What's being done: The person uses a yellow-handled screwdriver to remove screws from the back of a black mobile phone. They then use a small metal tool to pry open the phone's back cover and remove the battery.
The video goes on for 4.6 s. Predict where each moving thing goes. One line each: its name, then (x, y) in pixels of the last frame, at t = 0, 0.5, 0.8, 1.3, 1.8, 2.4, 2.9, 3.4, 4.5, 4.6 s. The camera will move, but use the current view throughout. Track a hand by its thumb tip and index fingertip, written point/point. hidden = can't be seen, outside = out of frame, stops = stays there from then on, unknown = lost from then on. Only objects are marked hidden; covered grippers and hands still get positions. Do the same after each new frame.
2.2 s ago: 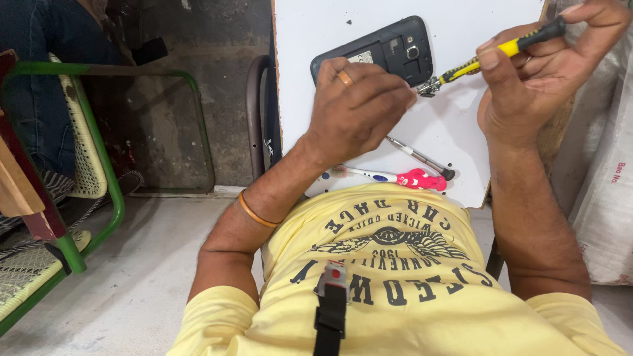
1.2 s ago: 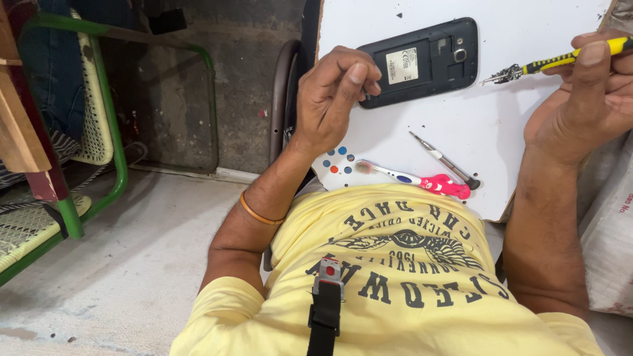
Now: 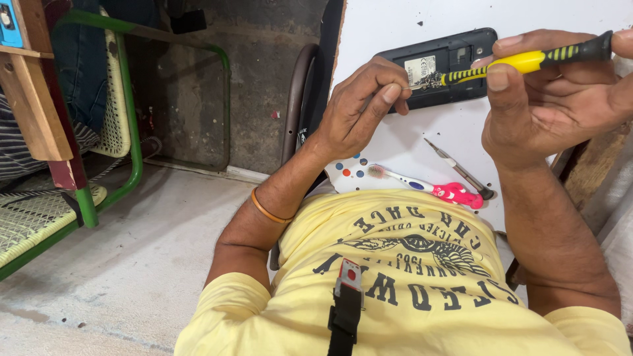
yellow and black screwdriver: (512, 64) (506, 80) (529, 71) (524, 59) (515, 66) (517, 72) (525, 79) (519, 88) (491, 104) (491, 103)
left hand: (391, 90)/(405, 95) (402, 96)/(414, 96) (393, 83)/(410, 78) (426, 116)/(429, 95) (426, 115)/(424, 106) (425, 112)/(419, 107) (423, 112)/(419, 103) (420, 112)/(421, 102) (422, 107)/(420, 99) (422, 107)/(420, 99)
right hand: (495, 74)/(612, 34) (483, 85)/(603, 60) (511, 77)/(629, 43) (506, 71)/(603, 36) (500, 73)/(593, 38) (503, 77)/(593, 50) (504, 82)/(609, 58) (497, 93)/(605, 70) (465, 112)/(547, 107) (464, 110)/(549, 106)

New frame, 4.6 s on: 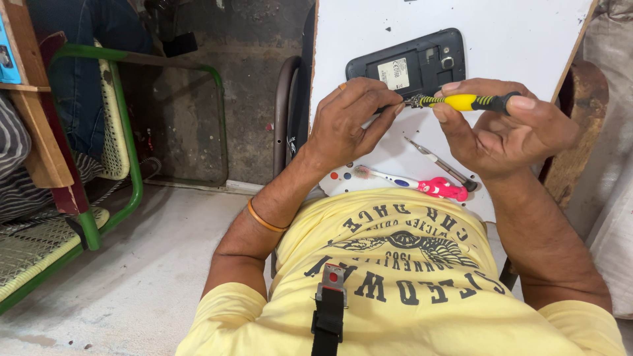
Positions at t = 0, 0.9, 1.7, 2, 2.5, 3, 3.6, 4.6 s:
yellow and black screwdriver: (459, 102) (473, 87) (470, 81) (484, 79) (481, 81) (477, 83) (526, 54) (508, 65)
left hand: (398, 108)/(395, 100) (386, 98)/(385, 85) unknown
right hand: (436, 109)/(512, 102) (456, 89)/(523, 79) (462, 87)/(521, 58) (474, 83)/(536, 55) (472, 88)/(533, 60) (465, 90)/(530, 66) (528, 50)/(596, 20) (503, 63)/(578, 37)

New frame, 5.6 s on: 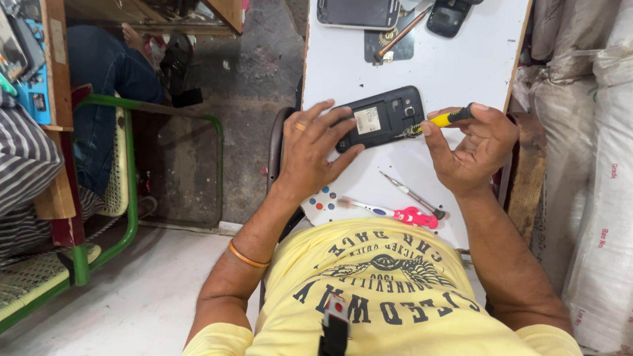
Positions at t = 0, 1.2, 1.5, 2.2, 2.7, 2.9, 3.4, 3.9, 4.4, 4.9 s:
yellow and black screwdriver: (438, 122) (416, 127) (418, 127) (415, 131) (418, 129) (417, 131) (416, 142) (415, 144) (410, 147) (420, 143)
right hand: (427, 126)/(476, 112) (412, 136)/(439, 120) (410, 134)/(440, 117) (407, 139)/(435, 121) (403, 134)/(439, 114) (409, 136)/(438, 115) (409, 144)/(435, 133) (410, 146)/(433, 134) (407, 151)/(423, 143) (411, 146)/(433, 135)

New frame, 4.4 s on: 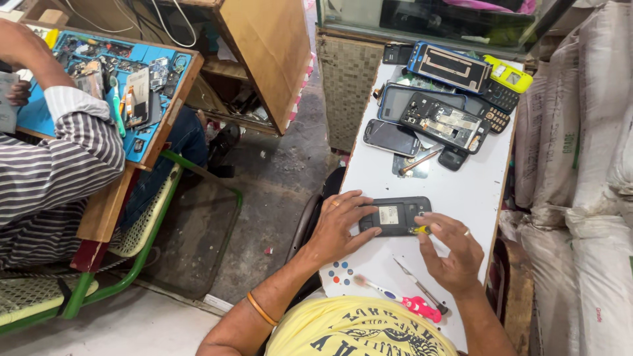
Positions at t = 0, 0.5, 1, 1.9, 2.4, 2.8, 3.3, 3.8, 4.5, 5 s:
yellow and black screwdriver: (422, 229) (430, 228) (432, 228) (429, 225) (430, 224) (428, 223) (435, 209) (432, 210) (431, 210) (428, 212)
left hand: (377, 233)/(373, 211) (376, 234)/(374, 212) (376, 235)/(374, 213) (377, 234)/(375, 212) (345, 209)/(341, 189) (319, 225)/(320, 212) (322, 220)/(320, 205) stops
right hand: (418, 233)/(435, 226) (421, 230)/(442, 222) (422, 229)/(446, 219) (425, 234)/(443, 217) (427, 234)/(445, 215) (425, 228)/(446, 214) (427, 214)/(456, 203) (427, 216)/(454, 205) (427, 215)/(451, 206) (421, 216)/(445, 210)

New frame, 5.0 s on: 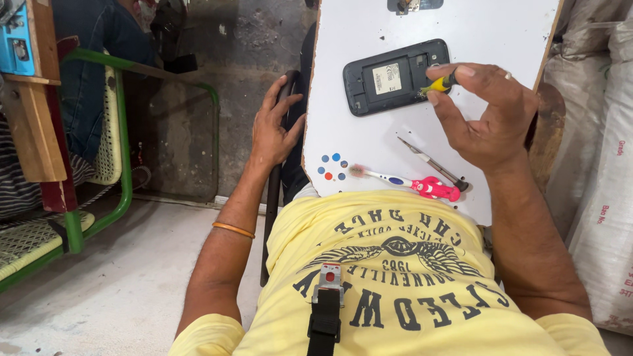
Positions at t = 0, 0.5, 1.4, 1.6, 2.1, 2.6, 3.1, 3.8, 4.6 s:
right hand: (430, 92)/(466, 75) (428, 95)/(460, 73) (428, 97)/(468, 83) (428, 96)/(468, 77) (425, 99)/(456, 85) (424, 95)/(455, 79) (418, 88)/(461, 74) (419, 96)/(446, 79) (424, 84)/(465, 74)

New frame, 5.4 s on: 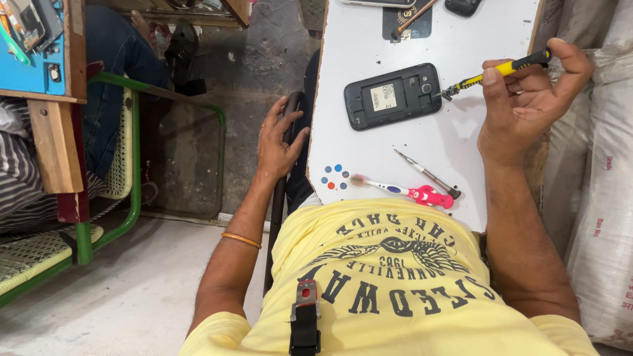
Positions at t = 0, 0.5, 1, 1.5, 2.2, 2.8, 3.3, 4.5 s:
yellow and black screwdriver: (493, 73) (475, 78) (462, 90) (459, 92) (477, 80) (463, 88) (454, 94) (443, 104)
left hand: (306, 132)/(300, 116) (348, 116)/(344, 106) (403, 129)/(400, 121) (402, 126)/(399, 120) (380, 122)/(378, 120) (380, 120)/(379, 113) (382, 124)/(381, 119) (378, 121)/(375, 116)
right hand: (489, 78)/(547, 57) (476, 78)/(522, 49) (458, 83)/(505, 67) (453, 86)/(501, 70) (480, 75)/(526, 59) (461, 86)/(510, 65) (453, 92)/(503, 72) (446, 109)/(494, 85)

